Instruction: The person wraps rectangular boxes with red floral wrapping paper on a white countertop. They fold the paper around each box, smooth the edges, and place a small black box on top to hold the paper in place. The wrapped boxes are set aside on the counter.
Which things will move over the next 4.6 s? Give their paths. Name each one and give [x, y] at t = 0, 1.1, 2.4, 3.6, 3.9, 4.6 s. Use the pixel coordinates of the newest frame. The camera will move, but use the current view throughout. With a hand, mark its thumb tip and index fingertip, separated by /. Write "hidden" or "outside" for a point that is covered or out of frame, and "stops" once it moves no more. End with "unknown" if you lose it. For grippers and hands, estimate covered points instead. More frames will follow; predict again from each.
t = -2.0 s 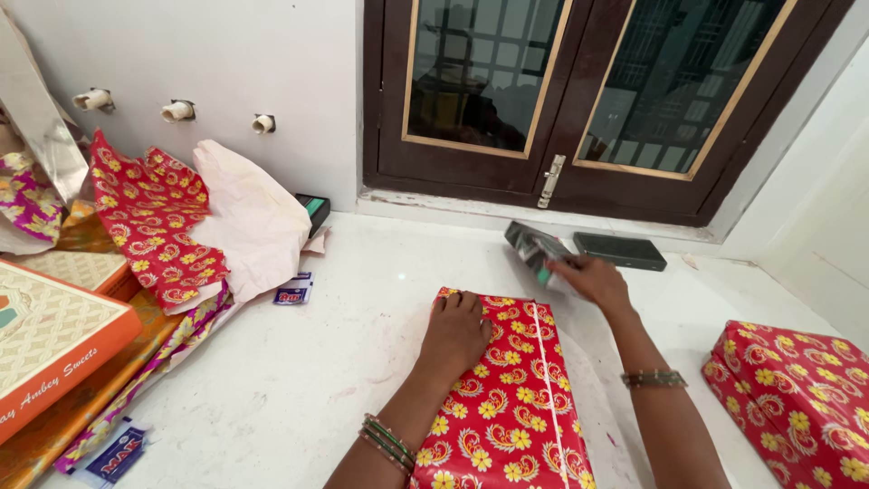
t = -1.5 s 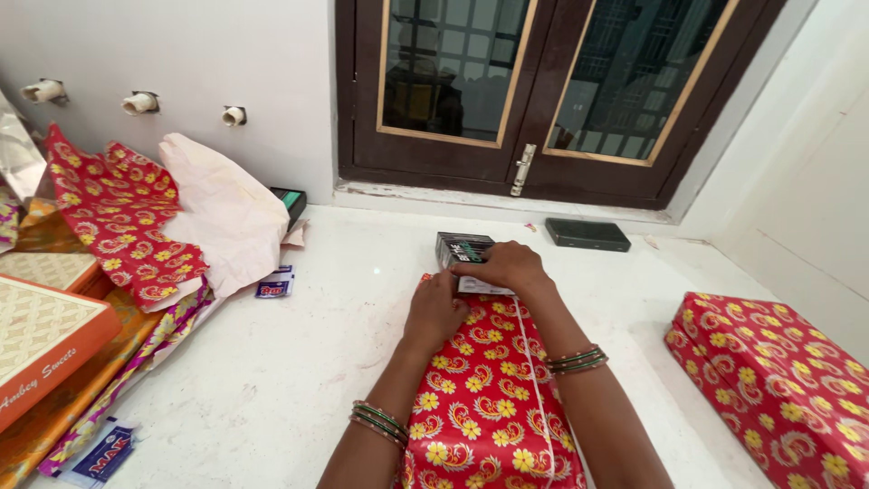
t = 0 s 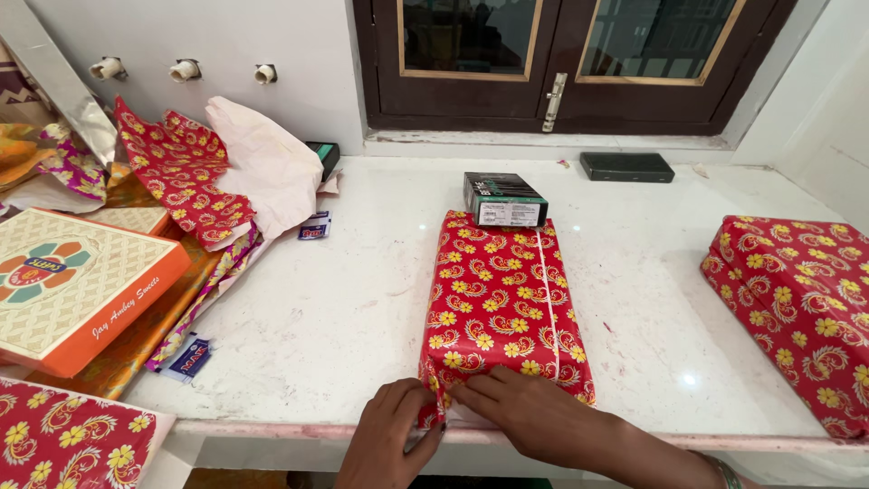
box wrapped in red floral paper: [502, 312] [504, 313] [502, 307] [502, 299] [500, 298] [512, 290]
left hand: [440, 427]/[432, 395] [488, 417]/[514, 380] [527, 435]/[530, 426] [430, 409]/[459, 370] [440, 404]/[462, 374] [466, 371]/[472, 350]
right hand: [498, 419]/[456, 386] [618, 419]/[588, 391] [603, 427]/[553, 389] [537, 460]/[534, 396] [528, 441]/[531, 399] [554, 388]/[547, 367]

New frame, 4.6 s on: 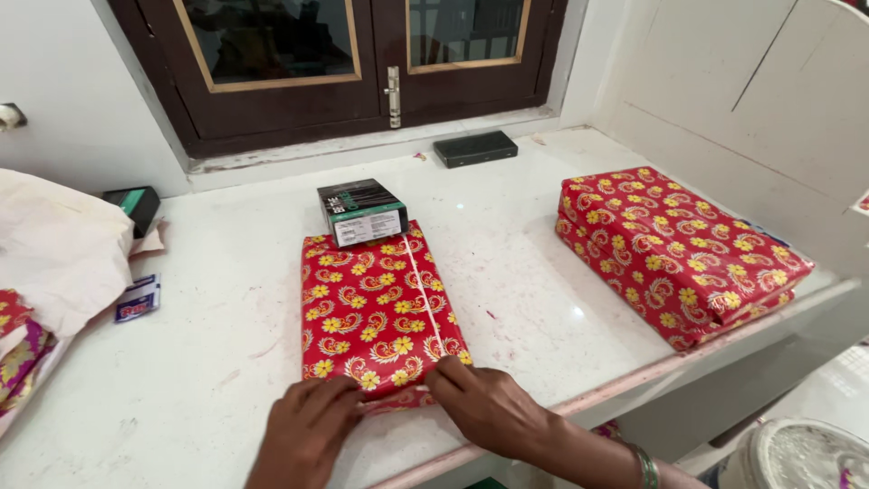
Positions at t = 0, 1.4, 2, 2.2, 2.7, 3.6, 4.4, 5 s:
box wrapped in red floral paper: [380, 315] [368, 319] [367, 313] [373, 320] [388, 332] [406, 349] [411, 339] [358, 329]
left hand: [352, 422]/[353, 396] [305, 296]/[311, 277] [315, 231]/[320, 232] [317, 239]/[321, 237] [348, 314]/[356, 311] [311, 272]/[332, 175] [330, 320]/[315, 227] [244, 357]/[204, 258]
right hand: [446, 404]/[435, 384] [412, 404]/[384, 369] [412, 406]/[379, 385] [433, 396]/[394, 382] [480, 328]/[424, 322] [477, 257]/[424, 198] [541, 431]/[515, 370] [488, 393]/[475, 354]

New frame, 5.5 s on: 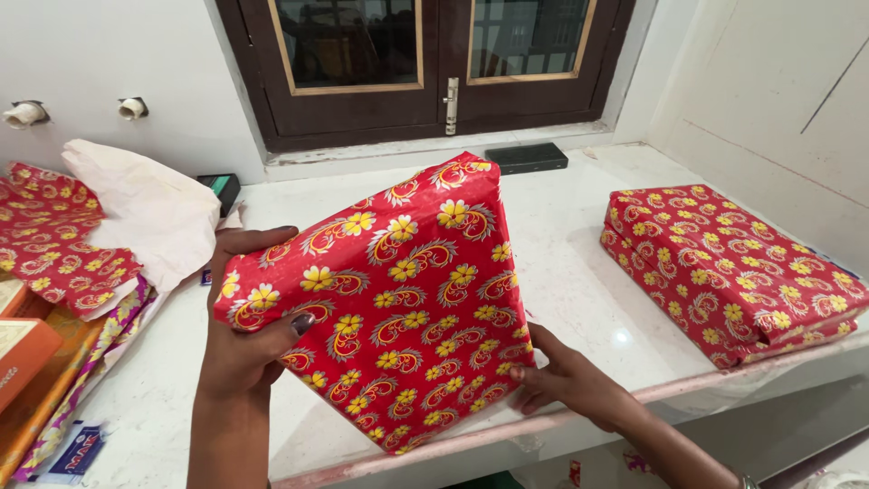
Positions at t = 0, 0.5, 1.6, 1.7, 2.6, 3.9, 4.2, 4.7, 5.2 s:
box wrapped in red floral paper: [401, 302] [387, 317] [424, 262] [475, 214] [793, 186] [770, 228] [770, 227] [765, 230] [686, 208]
left hand: [306, 320]/[275, 239] [285, 364]/[228, 286] [299, 318]/[248, 237] [334, 255]/[290, 170] [689, 121]/[658, 120] [662, 171]/[642, 184] [659, 175]/[625, 175] [647, 174]/[605, 172] [374, 255]/[378, 250]
right hand: [514, 372]/[510, 333] [530, 392]/[502, 319] [543, 332]/[526, 299] [595, 315]/[578, 282] outside/[858, 238] [863, 303]/[866, 270] [866, 305]/outside outside [517, 311]/[502, 271]

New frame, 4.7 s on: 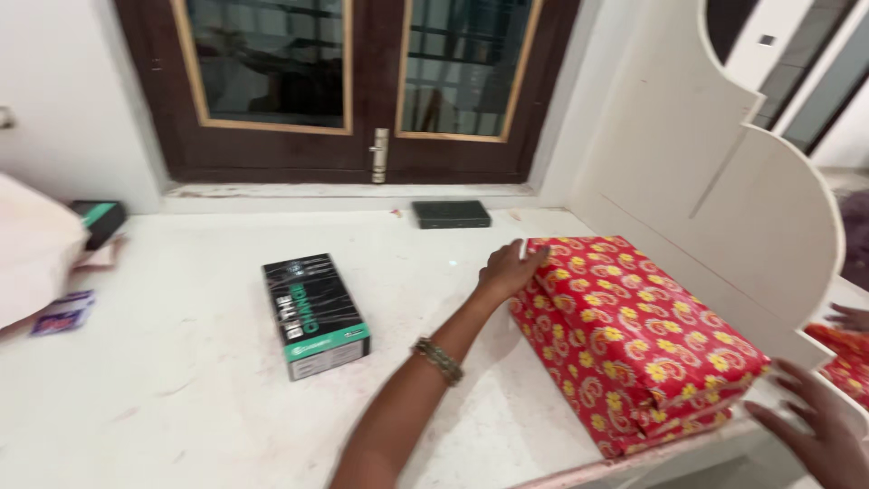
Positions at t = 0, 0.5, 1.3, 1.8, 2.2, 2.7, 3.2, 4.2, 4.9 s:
black and green carton: [315, 314] [315, 314] [299, 263] stops
box wrapped in red floral paper: [641, 315] [581, 296] stops
cream and orange sweets box: hidden outside outside outside [143, 400] [284, 312] [367, 257] [372, 246] [399, 207]
red floral wrapping sheet with white back: hidden hidden hidden hidden hidden hidden hidden outside [123, 448]
left hand: [548, 244]/[514, 236] [240, 320]/[249, 314] outside outside outside outside outside outside outside
right hand: [747, 409]/[771, 366] [391, 393]/[383, 344] [306, 307]/[312, 269] [277, 334]/[294, 319] [301, 312]/[268, 343] [294, 306]/[290, 290] [394, 247]/[392, 225] [411, 253]/[436, 214] [428, 248]/[475, 200]

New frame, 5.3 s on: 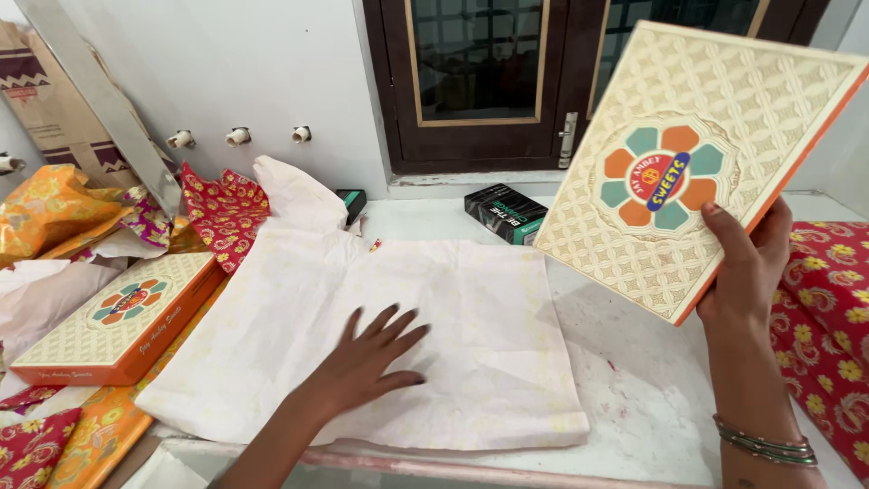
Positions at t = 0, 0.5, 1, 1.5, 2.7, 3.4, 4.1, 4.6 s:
cream and orange sweets box: [686, 170] [717, 186] [722, 184] [666, 211] [509, 282] [476, 330] [479, 334] [481, 336]
red floral wrapping sheet with white back: [387, 340] [426, 325] [432, 358] [425, 354] [419, 362] [467, 367] stops
left hand: [420, 381]/[421, 326] [548, 368]/[537, 314] [539, 290]/[528, 262] [583, 269]/[587, 245] [484, 353]/[478, 317] [429, 317]/[428, 307] stops
right hand: [713, 209]/[752, 184] [744, 224]/[783, 210] [744, 222]/[781, 205] [699, 234]/[742, 214] [559, 271]/[555, 276] [530, 317]/[532, 319] [538, 322]/[538, 319] [541, 325]/[542, 321]

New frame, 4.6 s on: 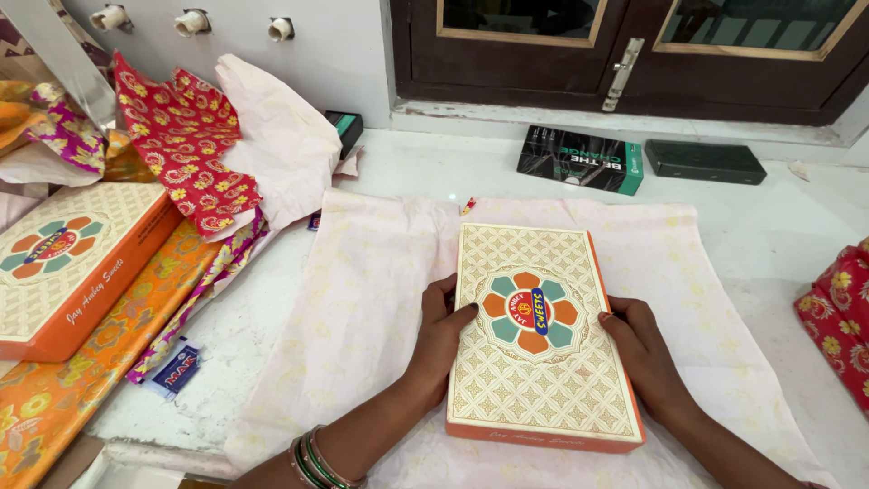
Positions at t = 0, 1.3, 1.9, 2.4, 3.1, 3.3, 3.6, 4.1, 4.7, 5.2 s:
cream and orange sweets box: [538, 330] [535, 326] [521, 338] [535, 346] [535, 346] [535, 346] [535, 346] [611, 364] [612, 348] [609, 350]
red floral wrapping sheet with white back: [496, 346] [496, 346] [478, 329] [480, 328] [535, 356] [601, 361] [544, 345] [545, 349] stops
left hand: [473, 309]/[465, 281] [469, 305]/[462, 277] [309, 286]/[269, 280] [299, 314]/[260, 304] [348, 232]/[358, 191] [527, 235]/[548, 206] [592, 316]/[604, 305] [537, 332]/[518, 264] [570, 356]/[555, 276] [568, 368]/[556, 286]
right hand: [607, 317]/[601, 308] [607, 308]/[598, 300] [559, 422]/[530, 338] [555, 454]/[522, 356] [562, 462]/[525, 365] [597, 358]/[577, 317] [662, 290]/[642, 278] [601, 337]/[602, 311] stops

